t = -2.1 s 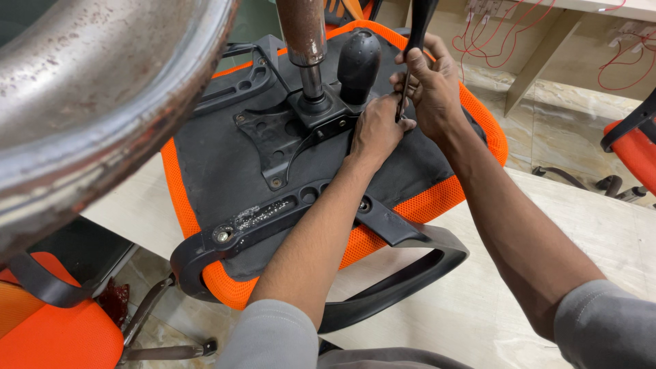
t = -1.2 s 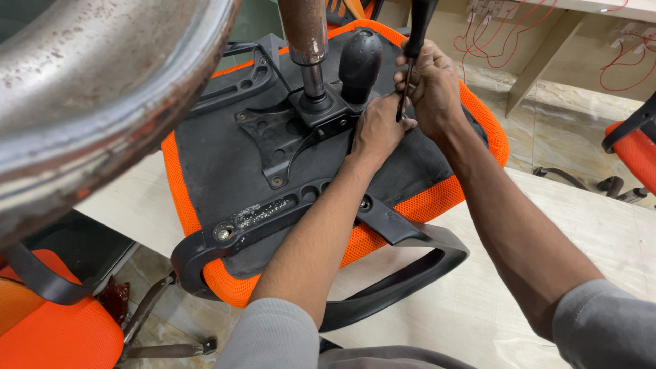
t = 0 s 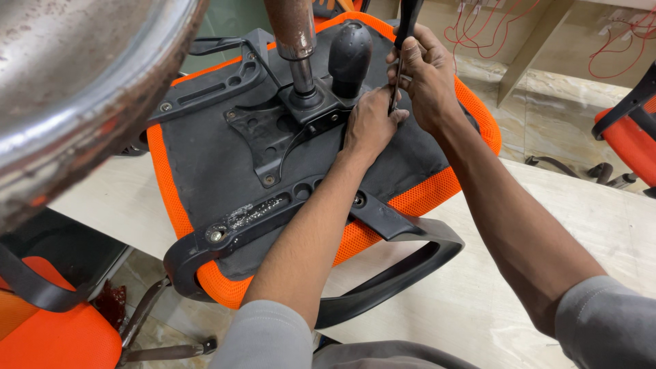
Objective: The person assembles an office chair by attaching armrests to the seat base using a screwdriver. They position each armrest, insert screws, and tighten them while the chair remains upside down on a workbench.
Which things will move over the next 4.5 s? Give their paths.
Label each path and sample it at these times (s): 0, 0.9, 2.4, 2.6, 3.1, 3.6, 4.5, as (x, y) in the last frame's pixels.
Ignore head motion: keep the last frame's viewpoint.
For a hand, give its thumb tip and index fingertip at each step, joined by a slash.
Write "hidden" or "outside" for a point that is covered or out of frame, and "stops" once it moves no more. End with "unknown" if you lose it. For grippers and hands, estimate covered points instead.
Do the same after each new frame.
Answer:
right hand: (408, 37)/(396, 30) (410, 40)/(413, 36) (413, 30)/(398, 40) (402, 37)/(402, 32) (396, 41)/(402, 34) (401, 33)/(390, 33) (404, 36)/(395, 36)

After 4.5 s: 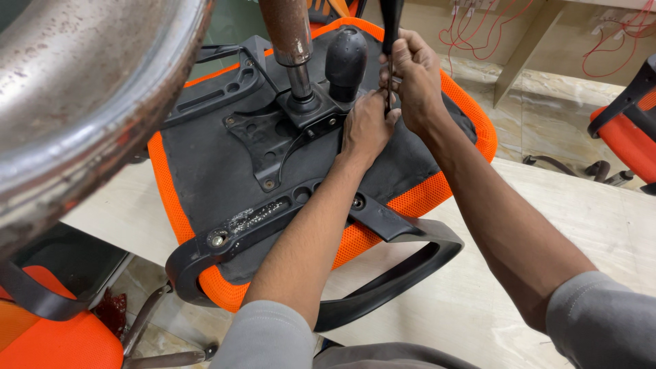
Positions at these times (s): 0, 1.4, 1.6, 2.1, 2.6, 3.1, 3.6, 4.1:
black-handled screwdriver: (390, 51) (407, 51) (400, 47) (397, 47) (392, 45) (392, 48) stops
left hand: (400, 113)/(389, 103) (387, 106)/(387, 104) (389, 110)/(388, 105) (387, 107)/(386, 104) (386, 108)/(386, 106) (393, 111)/(387, 101) (396, 113)/(387, 103) (390, 113)/(382, 108)
right hand: (396, 38)/(387, 39) (403, 59)/(419, 35) (397, 47)/(392, 39) (392, 49)/(399, 40) (394, 42)/(393, 37) (405, 32)/(387, 44) (395, 36)/(385, 39) (375, 51)/(389, 38)

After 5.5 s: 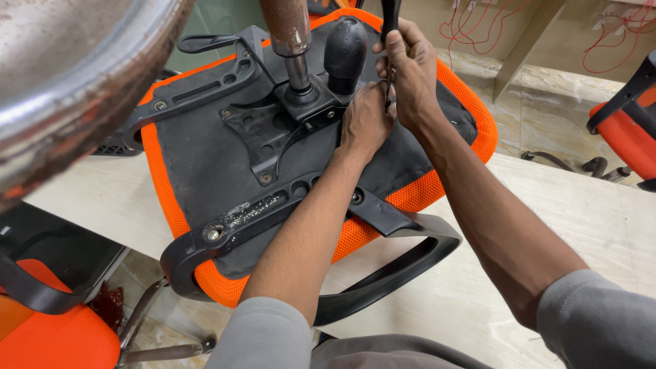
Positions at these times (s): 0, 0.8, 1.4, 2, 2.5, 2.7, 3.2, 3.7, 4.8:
black-handled screwdriver: (390, 42) (390, 42) (389, 40) (402, 34) (392, 37) (388, 37) stops
right hand: (389, 29)/(383, 22) (391, 28)/(387, 21) (393, 23)/(385, 29) (395, 24)/(395, 23) (401, 21)/(385, 28) (390, 33)/(389, 23) stops

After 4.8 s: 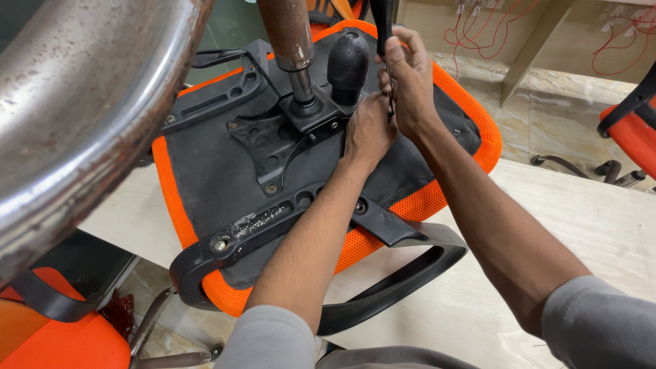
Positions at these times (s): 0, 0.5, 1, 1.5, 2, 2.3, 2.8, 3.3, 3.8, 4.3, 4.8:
black-handled screwdriver: (385, 51) (388, 49) (401, 47) (405, 52) (422, 65) (417, 96) (391, 106) stops
bolt with round black washer: hidden hidden hidden hidden hidden hidden hidden (392, 113) (405, 100) (421, 107) (459, 123)
left hand: (394, 113)/(389, 113) (392, 113)/(388, 111) (400, 116)/(392, 104) (404, 117)/(392, 107) (402, 117)/(396, 107) (398, 106)/(393, 105) (381, 114)/(385, 88) (381, 110)/(386, 89) (404, 97)/(395, 86) (410, 101)/(417, 97) (456, 115)/(456, 116)
right hand: (393, 44)/(388, 40) (384, 46)/(388, 39) (421, 32)/(395, 44) (430, 27)/(399, 42) (426, 56)/(421, 76) (411, 98)/(421, 93) (388, 119)/(395, 112) (395, 113)/(391, 105) (412, 89)/(410, 91) (435, 100)/(425, 100) (471, 122)/(460, 119)

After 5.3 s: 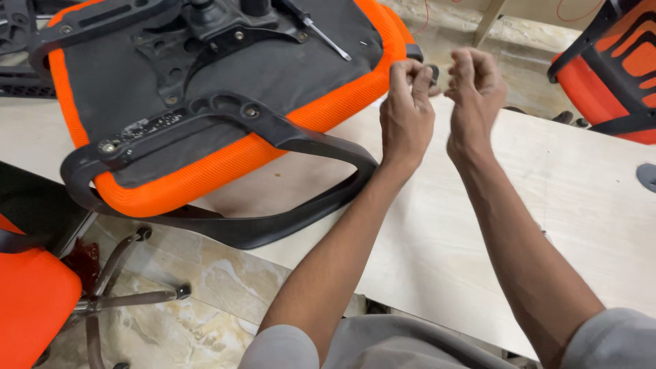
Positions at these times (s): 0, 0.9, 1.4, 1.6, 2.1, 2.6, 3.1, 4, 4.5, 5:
black-handled screwdriver: (305, 19) (305, 19) (305, 19) (305, 19) (305, 19) (315, 16) outside (341, 50) (290, 126) (321, 121)
orange and black office chair seat with armrests and metal base: (215, 70) (215, 70) (215, 70) (215, 70) (215, 70) (215, 70) (215, 70) (214, 62) (201, 54) (210, 57)
bolt with round black washer: (432, 74) (452, 201) hidden hidden hidden hidden hidden hidden hidden hidden
left hand: (430, 70)/(422, 73) (448, 209)/(443, 189) (428, 214)/(427, 198) (420, 212)/(424, 204) (422, 157)/(424, 149) (228, 44)/(222, 23) (189, 64)/(165, 40) (88, 104)/(108, 114) (78, 98)/(121, 109) (100, 114)/(134, 124)
right hand: (460, 57)/(455, 57) (457, 207)/(456, 194) (451, 198)/(449, 186) (442, 204)/(441, 187) (440, 154)/(442, 134) (306, 42)/(313, 18) (319, 11)/(330, 19) (309, 72)/(307, 83) (205, 130)/(230, 143) (250, 118)/(269, 133)

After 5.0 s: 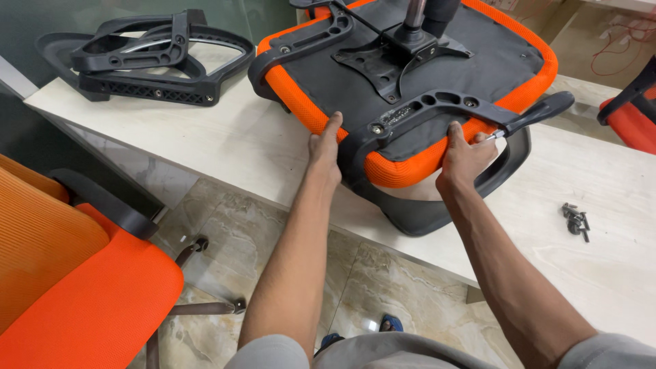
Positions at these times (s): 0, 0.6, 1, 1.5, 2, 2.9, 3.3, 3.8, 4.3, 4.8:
black-handled screwdriver: (504, 131) (557, 117) (557, 140) (544, 159) (554, 148) (589, 128) (603, 164) (605, 149) (620, 140) (513, 97)
orange and black office chair seat with armrests and metal base: (406, 76) (421, 78) (425, 80) (423, 81) (415, 82) (427, 99) (428, 92) (424, 93) (432, 96) (430, 102)
left hand: (339, 112)/(334, 126) (402, 142)/(382, 160) (296, 114)/(269, 133) (294, 72)/(289, 93) (294, 95)/(294, 105) (340, 150)/(328, 172) (329, 109)/(330, 117) (331, 119)/(329, 128) (346, 129)/(338, 148) (294, 125)/(296, 121)
right hand: (455, 124)/(473, 136) (511, 115)/(514, 118) (509, 135)/(513, 142) (491, 149)/(509, 162) (511, 143)/(525, 157) (558, 131)/(557, 135) (562, 148)/(563, 164) (572, 143)/(568, 150) (601, 131)/(585, 138) (487, 91)/(466, 107)

